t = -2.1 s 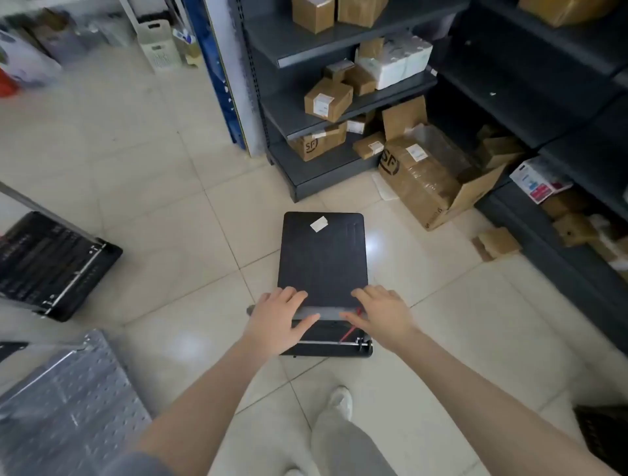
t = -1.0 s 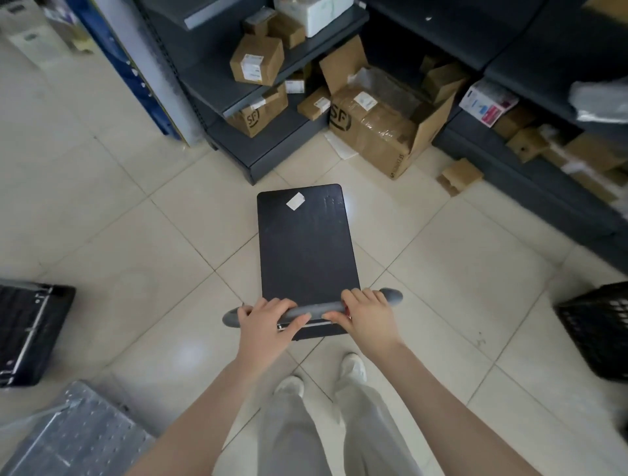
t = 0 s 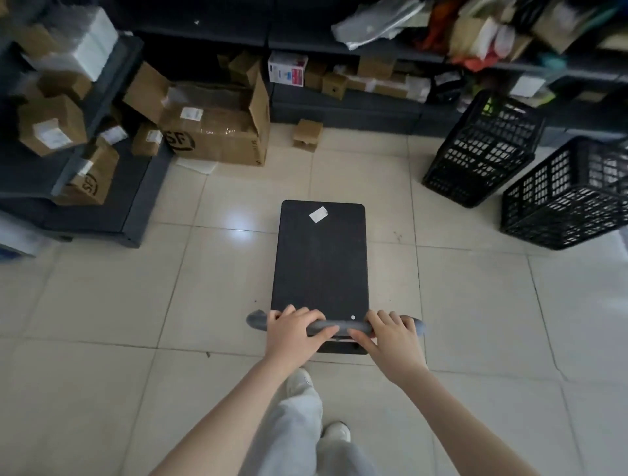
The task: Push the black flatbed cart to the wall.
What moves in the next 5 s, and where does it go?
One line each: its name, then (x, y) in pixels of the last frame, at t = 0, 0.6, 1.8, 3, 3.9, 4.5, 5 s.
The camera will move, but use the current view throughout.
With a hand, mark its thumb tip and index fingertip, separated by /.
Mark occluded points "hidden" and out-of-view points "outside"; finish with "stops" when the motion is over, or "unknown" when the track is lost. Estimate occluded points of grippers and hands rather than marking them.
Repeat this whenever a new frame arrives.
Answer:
black flatbed cart: (321, 270) (436, 336) outside outside outside outside outside
left hand: (338, 322)/(325, 319) (437, 405)/(419, 387) outside outside outside outside outside
right hand: (353, 328)/(370, 330) (451, 419)/(465, 425) outside outside outside outside outside

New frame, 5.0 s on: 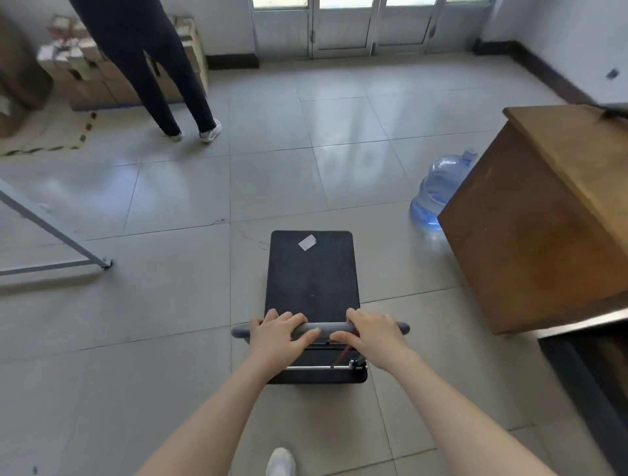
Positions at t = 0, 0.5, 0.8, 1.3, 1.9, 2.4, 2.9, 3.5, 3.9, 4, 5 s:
black flatbed cart: (313, 297) (300, 183) (300, 141) (301, 83) (302, 39) (314, 12) outside outside outside outside outside
left hand: (316, 326)/(307, 327) (308, 189)/(302, 195) (305, 139)/(300, 147) (301, 77)/(296, 85) (302, 32)/(299, 39) (311, 4)/(308, 11) outside outside outside outside outside
right hand: (332, 331)/(354, 328) (320, 193)/(336, 194) (315, 140)/(328, 143) (308, 78)/(319, 81) (308, 33)/(316, 36) outside/(323, 9) outside outside outside outside outside

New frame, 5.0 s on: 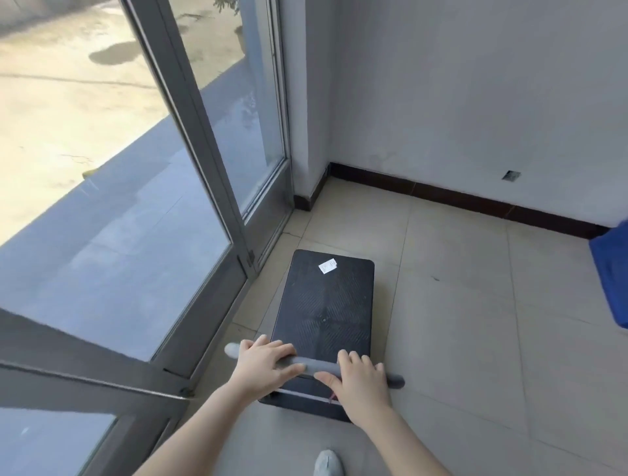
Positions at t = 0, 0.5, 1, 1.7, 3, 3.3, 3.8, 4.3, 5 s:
black flatbed cart: (323, 326) (341, 216) (354, 151) (370, 127) (442, 70) hidden hidden hidden hidden
left hand: (304, 364)/(293, 356) (330, 216)/(320, 230) (344, 151)/(340, 165) (365, 127)/(357, 143) outside unknown
right hand: (317, 363)/(341, 362) (337, 223)/(354, 232) (356, 148)/(366, 167) (375, 121)/(381, 143) outside unknown

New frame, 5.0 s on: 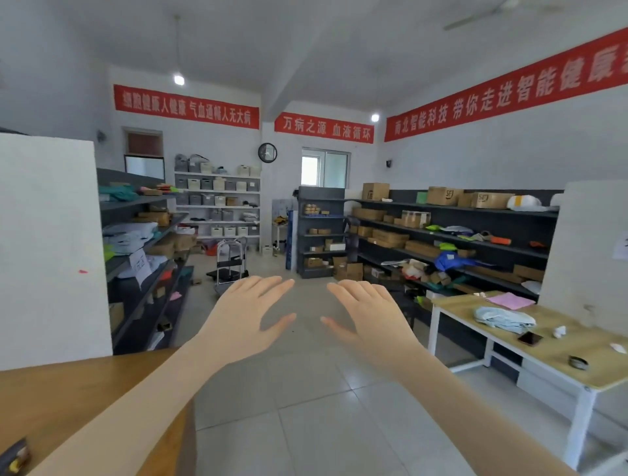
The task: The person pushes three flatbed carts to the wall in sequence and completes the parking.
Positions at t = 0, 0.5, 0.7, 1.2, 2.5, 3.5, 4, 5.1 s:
left hand: (294, 315)/(292, 283) (335, 254)/(331, 242) (323, 242)/(319, 231) (305, 231)/(301, 224) (303, 212)/(302, 209) (286, 210)/(284, 208) (282, 210)/(280, 208) (259, 209)/(256, 209)
right hand: (323, 315)/(326, 280) (356, 253)/(356, 239) (339, 242)/(339, 233) (320, 230)/(319, 226) (305, 212)/(306, 208) (293, 211)/(293, 208) (286, 210)/(286, 208) (261, 209)/(260, 208)

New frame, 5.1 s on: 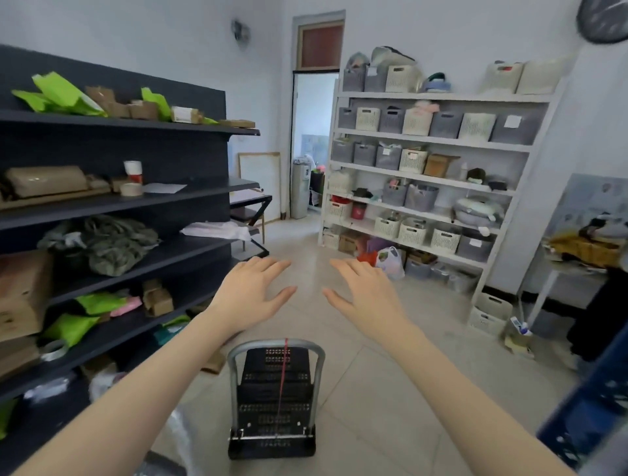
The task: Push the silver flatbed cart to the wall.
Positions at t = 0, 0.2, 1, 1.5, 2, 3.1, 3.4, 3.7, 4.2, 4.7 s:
silver flatbed cart: (162, 461) (162, 461) (162, 461) (162, 461) (162, 461) (89, 462) outside outside outside outside
left hand: (295, 287)/(289, 262) (304, 256)/(297, 236) (177, 257)/(153, 247) (115, 292)/(85, 288) (112, 348)/(76, 369) (136, 398)/(130, 413) (115, 426)/(108, 442) (81, 472)/outside outside outside
right hand: (325, 288)/(333, 263) (333, 247)/(337, 227) (190, 246)/(178, 233) (112, 288)/(92, 278) (93, 355)/(65, 357) (126, 396)/(109, 409) (98, 421)/(86, 434) (67, 453)/outside outside outside

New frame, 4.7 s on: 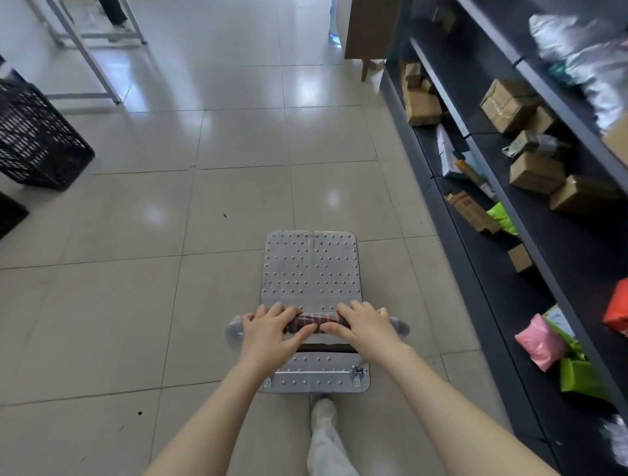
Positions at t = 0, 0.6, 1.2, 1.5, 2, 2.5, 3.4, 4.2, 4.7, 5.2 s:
silver flatbed cart: (312, 301) (318, 205) (306, 133) (301, 106) (294, 73) (282, 40) outside outside outside outside
left hand: (314, 326)/(302, 313) (323, 193)/(312, 199) (312, 104)/(305, 118) (304, 75)/(296, 87) (292, 35)/(286, 49) (282, 9)/(278, 17) outside outside outside outside
right hand: (324, 323)/(341, 322) (329, 196)/(343, 202) (318, 113)/(329, 121) (309, 79)/(318, 91) (296, 42)/(304, 55) (285, 8)/(294, 17) outside outside outside outside

